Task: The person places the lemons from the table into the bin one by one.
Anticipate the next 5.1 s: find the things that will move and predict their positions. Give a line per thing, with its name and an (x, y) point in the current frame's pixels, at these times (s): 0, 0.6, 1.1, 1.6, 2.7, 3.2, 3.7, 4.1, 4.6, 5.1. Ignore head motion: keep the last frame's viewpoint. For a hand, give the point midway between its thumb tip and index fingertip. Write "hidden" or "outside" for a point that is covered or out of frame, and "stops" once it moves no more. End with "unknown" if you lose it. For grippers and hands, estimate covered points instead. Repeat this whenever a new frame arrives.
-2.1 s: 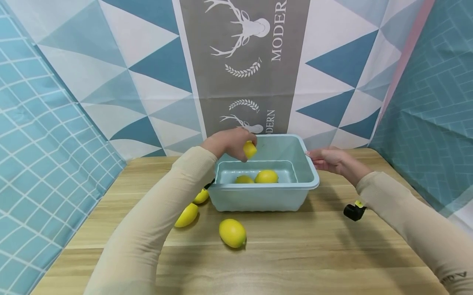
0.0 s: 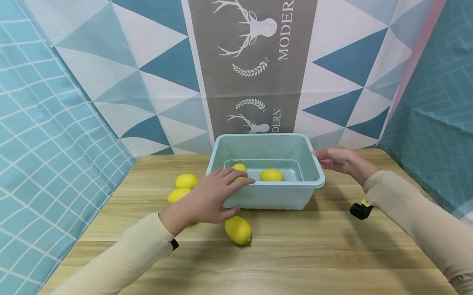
left hand: (242, 196) (245, 212) (244, 226) (241, 232) (240, 231) (241, 233) (243, 237) stops

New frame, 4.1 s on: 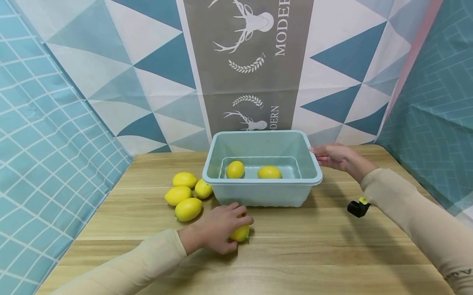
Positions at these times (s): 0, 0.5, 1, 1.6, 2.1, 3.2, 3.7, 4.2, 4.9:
yellow lemon: (238, 230) (238, 231) (238, 231) (237, 230) (240, 228) (240, 226) (240, 219) (240, 216) (243, 210)
left hand: (241, 236) (241, 237) (241, 237) (240, 236) (240, 234) (239, 232) (239, 224) (238, 221) (241, 214)

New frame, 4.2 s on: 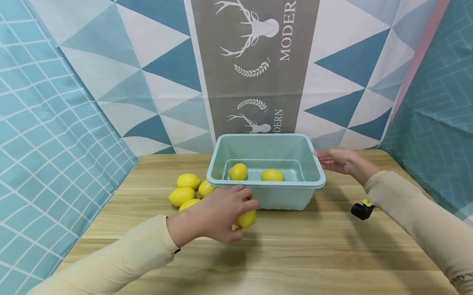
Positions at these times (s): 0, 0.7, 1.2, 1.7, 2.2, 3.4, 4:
yellow lemon: (245, 216) (248, 210) (246, 204) (247, 193) (249, 184) (253, 158) (255, 145)
left hand: (242, 221) (245, 214) (243, 207) (247, 198) (250, 189) (254, 163) (256, 150)

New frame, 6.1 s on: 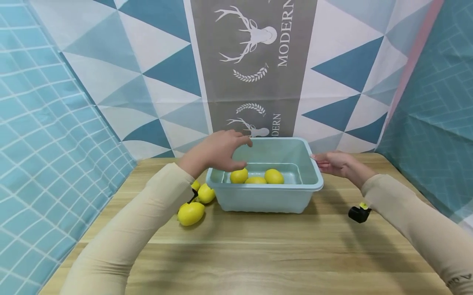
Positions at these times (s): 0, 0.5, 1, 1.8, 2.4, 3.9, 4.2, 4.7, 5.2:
yellow lemon: (191, 214) (191, 214) (191, 214) (191, 214) (191, 214) (196, 211) (197, 212) (197, 216) (198, 220)
left hand: (245, 156) (231, 167) (223, 171) (198, 187) (196, 198) (195, 210) (194, 212) (193, 219) (194, 223)

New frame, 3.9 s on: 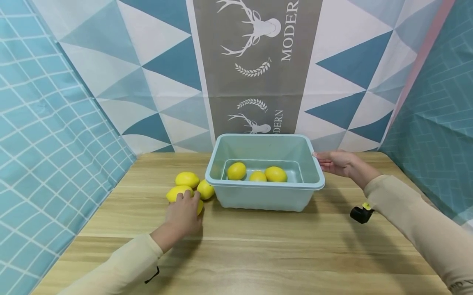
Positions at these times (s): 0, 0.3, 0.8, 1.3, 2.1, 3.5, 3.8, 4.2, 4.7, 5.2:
yellow lemon: (195, 208) (195, 209) (195, 214) (197, 218) (204, 224) (218, 227) (219, 220) (219, 212) (227, 201) (230, 190)
left hand: (194, 207) (194, 209) (191, 216) (193, 220) (201, 229) (216, 230) (217, 224) (217, 216) (227, 206) (230, 195)

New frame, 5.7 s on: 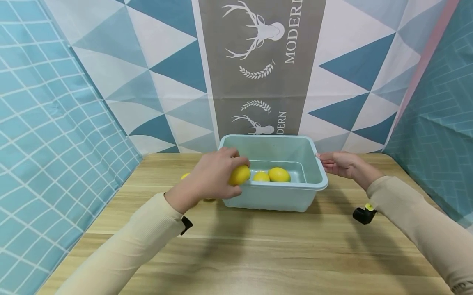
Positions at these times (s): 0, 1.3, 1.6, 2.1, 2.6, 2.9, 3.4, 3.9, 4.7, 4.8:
yellow lemon: (239, 175) (249, 144) (249, 140) (254, 132) (253, 129) (254, 130) (260, 167) stops
left hand: (239, 179) (250, 147) (252, 142) (257, 134) (256, 132) (256, 134) (257, 136) (247, 134) (221, 156) (217, 158)

